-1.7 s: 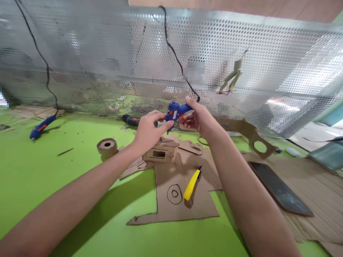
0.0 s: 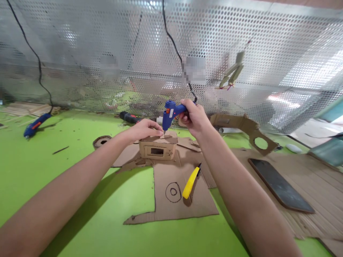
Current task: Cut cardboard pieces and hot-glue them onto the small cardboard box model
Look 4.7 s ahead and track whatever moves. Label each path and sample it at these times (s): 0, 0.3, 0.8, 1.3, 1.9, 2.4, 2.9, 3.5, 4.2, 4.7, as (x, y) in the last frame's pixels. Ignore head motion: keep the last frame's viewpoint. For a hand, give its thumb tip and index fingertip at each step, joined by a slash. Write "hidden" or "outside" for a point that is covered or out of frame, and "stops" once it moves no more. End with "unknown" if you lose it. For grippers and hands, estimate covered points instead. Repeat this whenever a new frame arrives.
blue hot glue gun: (171, 112) (171, 112) (173, 112) (173, 112) (173, 112) (173, 111) (175, 112) (175, 112) (176, 112) (182, 109)
left hand: (166, 135)/(162, 135) (165, 135)/(161, 135) (165, 133)/(161, 134) (165, 133)/(162, 134) (156, 126)/(154, 129) (158, 123)/(156, 119) (166, 132)/(164, 132) (166, 128)/(164, 133) (166, 137)/(164, 135) (165, 131)/(163, 134)
right hand: (179, 100)/(186, 108) (178, 100)/(187, 108) (179, 96)/(188, 108) (180, 99)/(187, 108) (180, 100)/(187, 109) (182, 100)/(187, 109) (184, 99)/(187, 108) (184, 100)/(189, 108) (184, 99)/(192, 107) (192, 87)/(194, 107)

